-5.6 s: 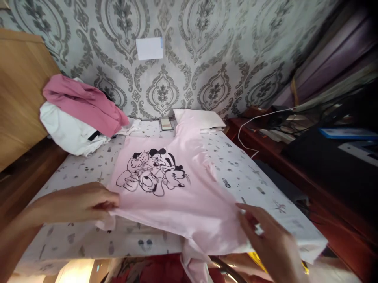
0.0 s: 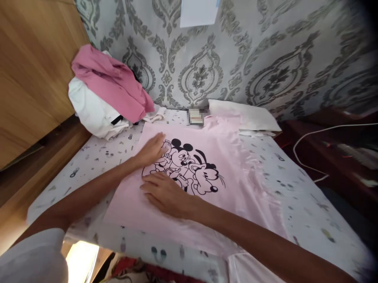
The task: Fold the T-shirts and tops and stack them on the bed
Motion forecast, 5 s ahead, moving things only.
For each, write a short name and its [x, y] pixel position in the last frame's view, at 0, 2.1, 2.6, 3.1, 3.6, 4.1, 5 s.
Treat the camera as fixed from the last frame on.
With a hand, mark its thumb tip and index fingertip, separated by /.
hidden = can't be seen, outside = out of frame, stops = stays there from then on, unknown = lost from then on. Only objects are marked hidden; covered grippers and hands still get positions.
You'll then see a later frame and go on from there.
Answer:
light pink cartoon-print T-shirt: [198, 181] [187, 176] [192, 181] [195, 193] [201, 200] [193, 195] [184, 190]
left hand: [165, 147]/[163, 134] [160, 125]/[160, 124] [158, 124]/[156, 127] [148, 137]/[149, 139] [149, 139]/[148, 142] [143, 144]/[144, 145] [162, 148]/[161, 137]

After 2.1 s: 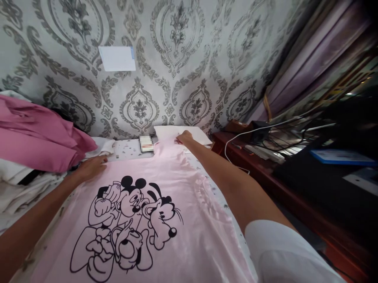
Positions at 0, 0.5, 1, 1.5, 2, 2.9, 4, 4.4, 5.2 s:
light pink cartoon-print T-shirt: [148, 216] [145, 231] [143, 258] [149, 271] [140, 265] [142, 244] [144, 243] [142, 243] [142, 258]
left hand: [103, 164]/[106, 161] [94, 168]/[96, 169] [81, 189]/[88, 188] [78, 195]/[84, 195] [70, 204]/[78, 201] [107, 194]/[108, 178] [91, 191]/[93, 179] [88, 193]/[93, 179] [87, 202]/[84, 185]

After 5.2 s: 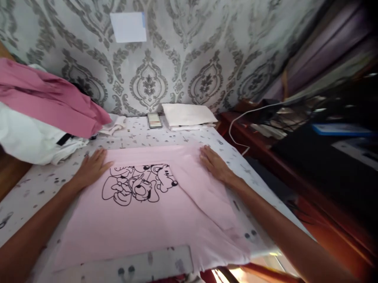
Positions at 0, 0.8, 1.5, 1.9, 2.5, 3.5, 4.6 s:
light pink cartoon-print T-shirt: [154, 200] [150, 199] [160, 208] [160, 202] [165, 206] [162, 199] [163, 203]
left hand: [110, 162]/[106, 151] [214, 227]/[218, 197] [175, 163]/[171, 162] [163, 155]/[162, 155] [158, 183]/[162, 195] [213, 240]/[213, 238] [159, 167]/[153, 156]
right hand: [201, 157]/[198, 151] [209, 207]/[217, 214] [200, 157]/[196, 164] [198, 163]/[194, 156] [201, 162]/[195, 161] [203, 154]/[197, 160] [202, 162]/[197, 154]

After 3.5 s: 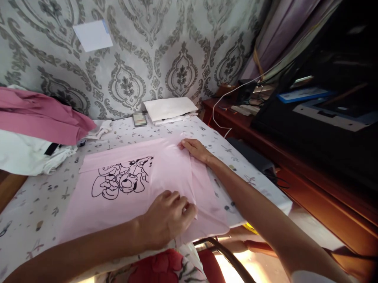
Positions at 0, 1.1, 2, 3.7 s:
light pink cartoon-print T-shirt: [145, 187] [149, 191] [149, 190] [137, 185]
left hand: [189, 212]/[190, 211] [140, 159]/[136, 151] [132, 153]/[132, 145] unknown
right hand: [181, 141]/[178, 148] [183, 149]/[177, 142] [182, 147]/[177, 143] [227, 214]/[227, 213]

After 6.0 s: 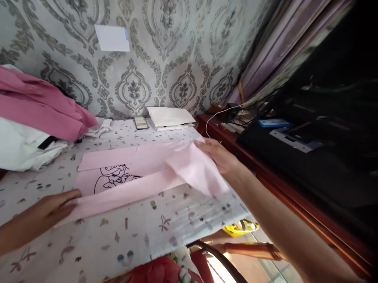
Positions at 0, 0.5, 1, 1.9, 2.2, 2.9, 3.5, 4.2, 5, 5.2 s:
light pink cartoon-print T-shirt: [148, 173] [140, 170] [142, 167] [139, 168] [140, 166] [142, 167] [141, 164] [143, 160] [147, 158] [146, 162]
right hand: [191, 143]/[192, 145] [174, 139]/[174, 137] [178, 136]/[179, 133] [182, 154]/[184, 156] [183, 154]/[185, 155] [200, 163]/[200, 165] [202, 168]/[203, 167] [212, 166]/[207, 164] [210, 174]/[205, 169] [209, 173]/[203, 165]

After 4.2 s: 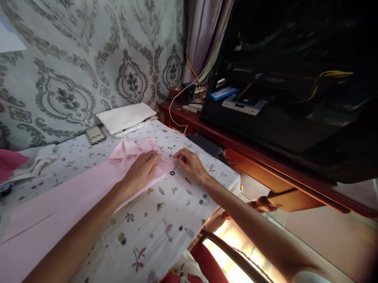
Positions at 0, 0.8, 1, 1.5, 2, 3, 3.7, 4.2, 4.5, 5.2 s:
light pink cartoon-print T-shirt: [92, 189] [95, 185] [97, 190] [93, 194] [101, 199] [97, 196] [99, 194] [105, 192] [103, 194] [105, 191]
left hand: [156, 165]/[162, 158] [160, 161]/[162, 165] [162, 162]/[165, 161] [145, 196]/[153, 184] [142, 153]/[139, 146] [81, 209]/[87, 212] [75, 188]/[76, 192] [92, 181]/[89, 180] [92, 173]/[89, 175] [98, 169]/[97, 169]
right hand: [178, 160]/[173, 160] [177, 170]/[171, 167] [176, 170]/[168, 162] [172, 166]/[175, 171] [160, 166]/[157, 168] [159, 168]/[156, 161] [158, 168]/[154, 168] [157, 167]/[154, 168] [157, 164]/[153, 164] [156, 157]/[157, 153]

